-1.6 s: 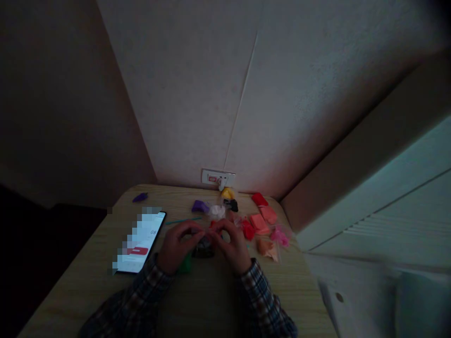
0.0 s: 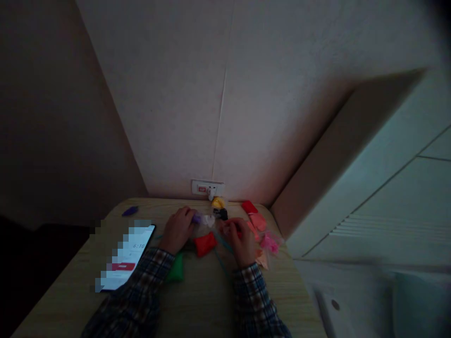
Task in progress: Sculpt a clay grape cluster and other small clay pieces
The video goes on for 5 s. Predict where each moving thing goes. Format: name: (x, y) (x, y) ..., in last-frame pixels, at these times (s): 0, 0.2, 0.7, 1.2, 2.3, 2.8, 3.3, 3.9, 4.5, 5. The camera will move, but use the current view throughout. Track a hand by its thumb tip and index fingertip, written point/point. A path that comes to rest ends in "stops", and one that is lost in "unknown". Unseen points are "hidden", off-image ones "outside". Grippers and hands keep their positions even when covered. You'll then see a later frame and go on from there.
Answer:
bag of purple clay: (196, 219) (193, 215) (194, 249) (195, 283) (192, 308) (192, 304) (193, 271) (189, 265) (198, 256) (214, 232)
left hand: (191, 222)/(198, 213) (194, 220)/(198, 210) (192, 243)/(197, 239) (198, 262)/(197, 265) (195, 284)/(197, 282) (193, 285)/(192, 289) (195, 258)/(194, 263) (189, 252)/(187, 260) (195, 257)/(196, 246) (196, 254)/(197, 236)
right hand: (232, 223)/(227, 224) (228, 224)/(223, 221) (208, 242)/(208, 242) (205, 260)/(209, 260) (205, 286)/(212, 285) (202, 282)/(203, 281) (202, 256)/(201, 259) (197, 253)/(197, 254) (204, 247)/(204, 251) (225, 234)/(225, 235)

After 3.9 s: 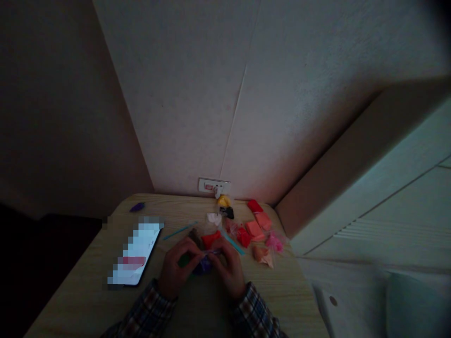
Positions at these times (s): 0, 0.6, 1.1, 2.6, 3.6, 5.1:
bag of purple clay: (203, 266) (209, 259) (222, 233) (200, 223) stops
bag of yellow clay: (223, 201) (223, 201) (223, 201) (225, 203) (201, 247) (200, 242)
left hand: (202, 253)/(200, 260) (207, 257)/(208, 247) (206, 253)/(207, 236) (198, 241)/(205, 233) (207, 254)/(205, 240) (204, 248)/(201, 240)
right hand: (209, 254)/(209, 255) (216, 248)/(215, 252) (235, 235)/(234, 236) (235, 210)/(230, 206) (214, 247)/(216, 246) (217, 239)/(213, 249)

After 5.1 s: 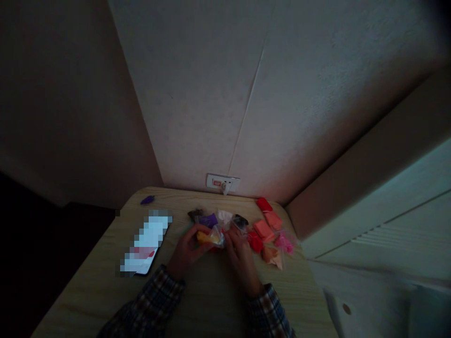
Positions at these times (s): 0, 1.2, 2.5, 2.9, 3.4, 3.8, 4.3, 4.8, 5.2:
bag of yellow clay: (208, 238) (208, 242) (208, 241) (206, 242) (217, 226) (220, 231) stops
right hand: (225, 236)/(221, 245) (223, 242)/(223, 243) (220, 245)/(220, 244) (219, 245)/(221, 246) (222, 243)/(221, 246) (216, 249)/(212, 250) (217, 247)/(214, 250) stops

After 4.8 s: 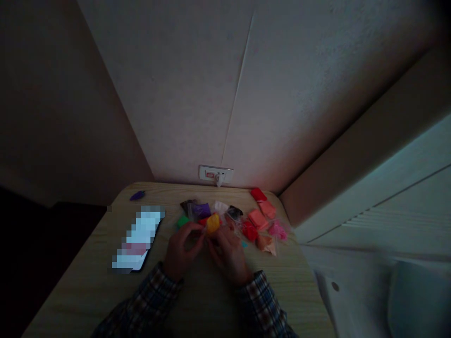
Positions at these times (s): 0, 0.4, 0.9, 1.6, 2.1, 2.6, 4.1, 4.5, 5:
bag of yellow clay: (213, 223) (213, 222) (210, 220) (208, 221) (207, 221) (206, 223) (213, 232) stops
left hand: (202, 235)/(205, 232) (203, 237)/(206, 232) (202, 236)/(206, 234) (203, 236)/(206, 237) (201, 237)/(205, 236) (198, 230)/(192, 230) (202, 237)/(197, 235) (206, 242)/(201, 235) (201, 235)/(199, 231)
right hand: (209, 240)/(208, 244) (210, 238)/(209, 243) (210, 238)/(207, 240) (210, 239)/(206, 240) (208, 239)/(204, 240) (216, 233)/(214, 219) (218, 233)/(215, 225) (219, 231)/(216, 228) (222, 227)/(218, 227)

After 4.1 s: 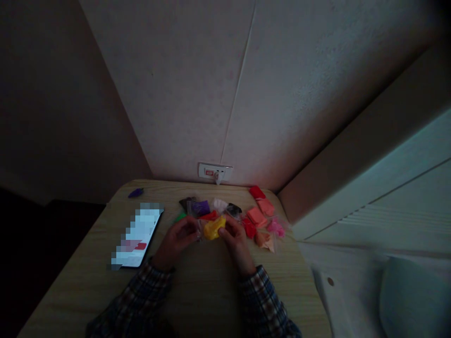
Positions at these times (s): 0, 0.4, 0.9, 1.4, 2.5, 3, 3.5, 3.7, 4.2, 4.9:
bag of yellow clay: (213, 228) (214, 230) (213, 228) (208, 227) (197, 233) (197, 241) (199, 252) (198, 253) (194, 249) (195, 256)
left hand: (202, 233)/(197, 231) (206, 238)/(201, 231) (202, 230)/(199, 227) (207, 238)/(203, 221) (201, 228)/(202, 229) (205, 234)/(204, 235) (209, 235)/(212, 240) (209, 235)/(212, 240) (202, 227)/(206, 234) (207, 238)/(204, 231)
right hand: (218, 228)/(215, 221) (219, 227)/(216, 224) (222, 223)/(218, 224) (217, 226)/(217, 226) (198, 245)/(200, 253) (230, 217)/(223, 218) (245, 214)/(240, 208) (247, 216)/(241, 211) (237, 218)/(231, 216) (220, 229)/(211, 240)

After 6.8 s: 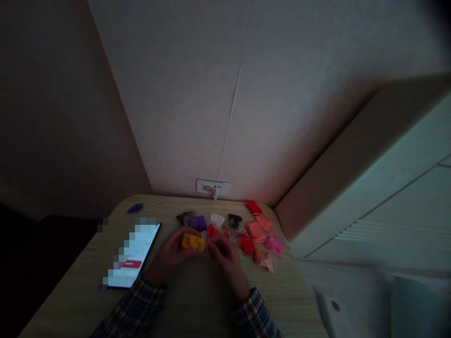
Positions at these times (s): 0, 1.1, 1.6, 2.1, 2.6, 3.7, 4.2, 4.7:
bag of crimson red clay: (247, 244) (247, 244) (244, 240) (253, 230) (208, 249) (206, 248) (206, 248) (209, 248)
left hand: (197, 249)/(195, 234) (195, 251)/(204, 236) (197, 247)/(203, 235) (198, 250)/(205, 243) (199, 251)/(198, 245) (198, 249)/(198, 248) (197, 249)/(196, 246) (199, 252)/(202, 247)
right hand: (209, 243)/(209, 249) (255, 228)/(250, 229) (242, 239)/(242, 229) (246, 231)/(254, 218) (207, 258)/(207, 237) (206, 258)/(198, 247) (204, 257)/(197, 249) (204, 253)/(203, 252)

